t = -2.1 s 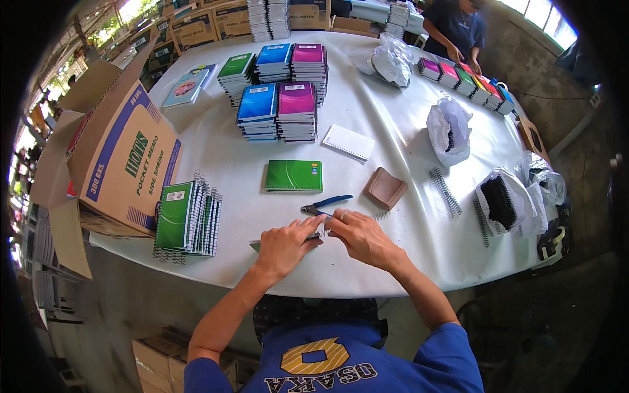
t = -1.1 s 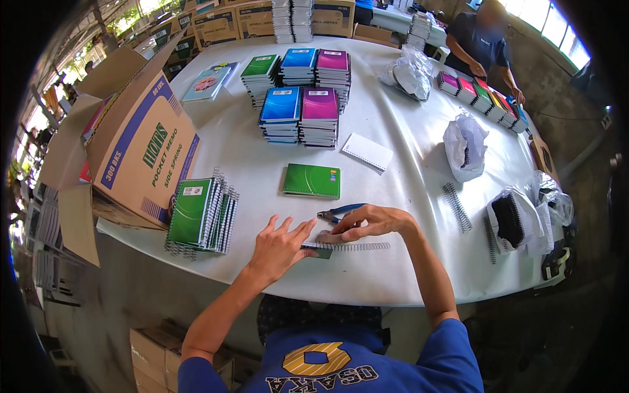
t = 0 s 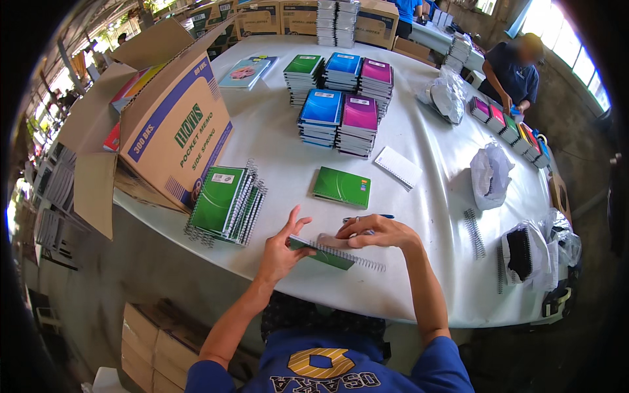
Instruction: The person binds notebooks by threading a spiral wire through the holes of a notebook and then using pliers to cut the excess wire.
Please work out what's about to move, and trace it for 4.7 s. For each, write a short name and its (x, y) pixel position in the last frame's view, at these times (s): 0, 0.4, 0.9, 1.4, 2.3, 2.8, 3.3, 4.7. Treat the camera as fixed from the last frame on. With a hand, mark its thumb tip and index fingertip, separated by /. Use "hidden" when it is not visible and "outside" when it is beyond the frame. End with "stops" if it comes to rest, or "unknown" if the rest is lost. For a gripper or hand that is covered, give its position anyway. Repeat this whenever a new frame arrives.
green pocket notebook: (322, 253) (326, 253) (324, 252) (313, 257) (306, 223) (232, 176) (216, 193) (216, 193)
green pocket notebook: (342, 187) (342, 187) (342, 187) (342, 187) (342, 187) (342, 187) (342, 183) (331, 241)
brown pad: (337, 241) (329, 236) (425, 210) (427, 214) stops
blue-handled cutting pliers: (366, 218) (366, 218) (366, 218) (366, 218) (327, 258) (374, 220) (373, 232) (373, 232)
spiral wire coil: (342, 255) (333, 248) (330, 241) (318, 250) (311, 220) (246, 177) (232, 199) (232, 199)
left hand: (318, 254)/(295, 204) (317, 251)/(295, 205) (312, 253)/(319, 232) (301, 256)/(305, 222) (309, 237)/(302, 209) (238, 207)/(233, 171) (238, 240)/(232, 199) (353, 249)/(365, 220)
right hand: (355, 241)/(345, 236) (340, 241)/(336, 234) (428, 217)/(433, 205) (330, 258)/(325, 241) (335, 269)/(329, 248) (378, 228)/(376, 218) (346, 184)/(350, 166) (364, 252)/(366, 230)

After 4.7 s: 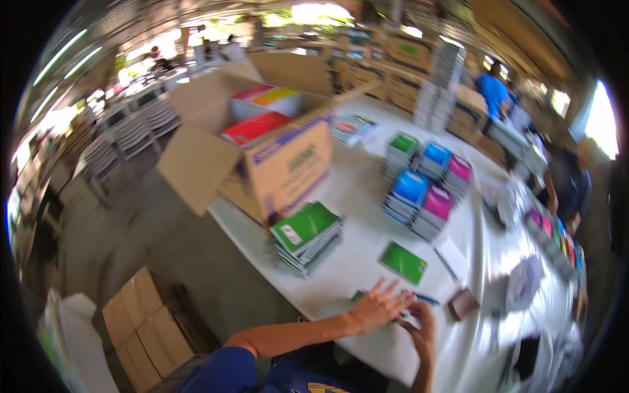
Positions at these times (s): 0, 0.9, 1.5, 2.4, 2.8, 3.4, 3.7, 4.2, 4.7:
green pocket notebook: (378, 304) (379, 306) (376, 308) (370, 311) (385, 315) (388, 305) (389, 303) (391, 302) (387, 303)
brown pad: (463, 305) (463, 305) (463, 305) (463, 305) (443, 311) (418, 303) (421, 300) (413, 296) (400, 295)
spiral wire coil: hidden (498, 304) (414, 320) (406, 328) (414, 333) (416, 318) (409, 309) (409, 306) (398, 305)
left hand: (394, 316)/(415, 295) (406, 321)/(417, 298) (396, 319)/(410, 297) (387, 326)/(400, 313) (391, 323)/(414, 293) (388, 313)/(396, 283) (387, 311)/(397, 281) (388, 301)/(384, 251) (384, 303)/(380, 256)
right hand: (400, 323)/(410, 304) (498, 308)/(499, 295) (414, 322)/(413, 313) (414, 327)/(420, 315) (454, 316)/(445, 309) (425, 311)/(413, 297) (446, 303)/(415, 292) (424, 298)/(409, 291) (413, 299)/(404, 292)

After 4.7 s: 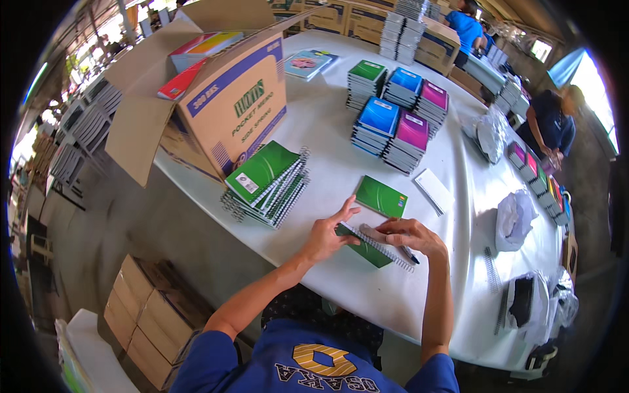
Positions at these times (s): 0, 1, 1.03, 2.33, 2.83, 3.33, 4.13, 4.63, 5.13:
green pocket notebook: (365, 246) (352, 216) (352, 216) (329, 177) (246, 181) (258, 172) stops
green pocket notebook: (381, 197) (381, 197) (381, 197) (381, 197) (381, 197) (377, 206) (358, 236) (355, 254) (352, 251)
brown pad: (378, 235) (448, 240) stops
blue-handled cutting pliers: (405, 251) (403, 235) (403, 236) (415, 248) stops
spiral wire coil: (377, 247) (356, 222) (357, 224) (321, 165) (264, 193) (274, 181) stops
left hand: (362, 245)/(351, 193) (347, 239)/(351, 208) (344, 239)/(348, 209) (268, 168)/(260, 125) (249, 151)/(257, 153) (265, 157)/(263, 130) (342, 240)/(352, 221) (361, 252)/(357, 202) (371, 261)/(386, 238)
right hand: (394, 240)/(382, 231) (402, 250)/(405, 231) (397, 252)/(401, 233) (336, 186)/(338, 179) (265, 157)/(262, 157) (375, 205)/(381, 186) (373, 246)/(384, 233) (352, 261)/(366, 253) (485, 265)/(489, 264)

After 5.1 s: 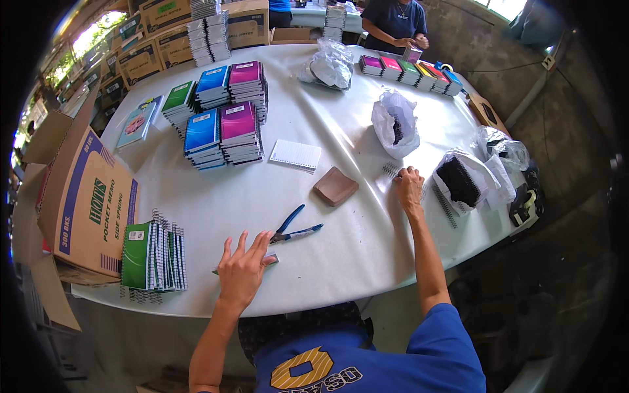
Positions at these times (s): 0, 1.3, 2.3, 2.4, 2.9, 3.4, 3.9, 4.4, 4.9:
green pocket notebook: (246, 265) (243, 264) (244, 270) (245, 269) (241, 269) (235, 269) (233, 260) (233, 252) (237, 245)
brown pad: (335, 187) (335, 187) (277, 246) (274, 238) (268, 245) (258, 248) (251, 237) (250, 230) (246, 227)
spiral wire coil: (396, 177) (283, 243) (282, 256) (277, 245) (278, 250) (267, 260) (260, 249) (254, 243) (246, 239)
left hand: (272, 259)/(268, 231) (276, 257)/(268, 227) (261, 268)/(250, 232) (258, 268)/(251, 235) (258, 267)/(249, 240) (252, 268)/(240, 240) (247, 259)/(223, 220) (244, 250)/(207, 221) (241, 243)/(209, 215)
right hand: (396, 177)/(399, 174) (295, 246)/(285, 238) (301, 239)/(284, 233) (292, 237)/(275, 235) (288, 238)/(273, 238) (277, 247)/(265, 244) (267, 241)/(257, 235) (273, 225)/(257, 227) (261, 220)/(250, 220)

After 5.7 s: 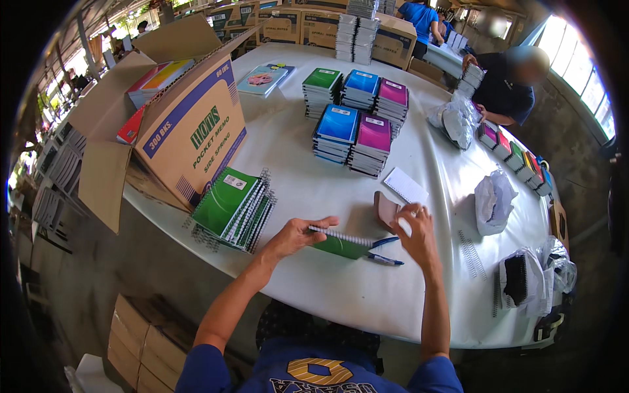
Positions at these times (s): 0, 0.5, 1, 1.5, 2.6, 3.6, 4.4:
green pocket notebook: (339, 245) (332, 227) (333, 226) (326, 231) (221, 201) (283, 239) (304, 240)
blue-handled cutting pliers: (378, 252) (374, 248) (348, 263) (342, 269) (371, 247) stops
spiral wire coil: (346, 237) (330, 225) (331, 224) (332, 226) (249, 205) (258, 221) hidden
stack of green spiral notebooks: (233, 211) (233, 211) (233, 211) (233, 211) (230, 217) (281, 246) (305, 249)
left hand: (325, 238)/(332, 220) (319, 244)/(316, 216) (326, 245)/(322, 219) (323, 244)/(323, 218) (229, 173)/(230, 168) (271, 198)/(277, 223) (314, 198)/(307, 180)
right hand: (385, 235)/(387, 220) (374, 256)/(376, 240) (350, 271)/(351, 252) (347, 263)/(339, 261) (236, 211)/(236, 180) (315, 270)/(327, 251) (366, 252)/(372, 241)

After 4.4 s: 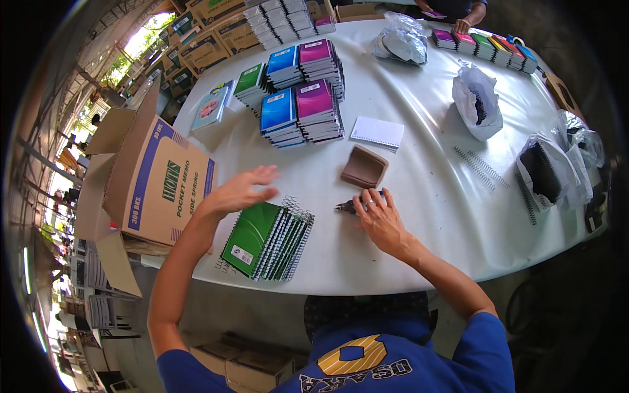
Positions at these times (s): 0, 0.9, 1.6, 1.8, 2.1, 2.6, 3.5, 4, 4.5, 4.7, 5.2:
blue-handled cutting pliers: (356, 205) (307, 251) (297, 246) (297, 255) (297, 248) (302, 255) (305, 253) (307, 251) (311, 253) (313, 249) (316, 247)
left hand: (276, 192)/(273, 177) (298, 210)/(303, 191) (288, 217)/(309, 188) (287, 218)/(308, 189) (287, 218)/(308, 188) (289, 217)/(310, 190) (296, 220)/(314, 194) (294, 221)/(317, 194) (299, 222)/(320, 195) (299, 221)/(321, 195) (303, 221)/(317, 205)
right hand: (363, 214)/(362, 202) (319, 227)/(297, 263) (302, 220)/(286, 260) (303, 229)/(288, 268) (307, 224)/(287, 264) (307, 227)/(292, 267) (315, 226)/(298, 265) (315, 227)/(299, 264) (319, 229)/(306, 266) (319, 223)/(307, 260) (325, 224)/(309, 260)

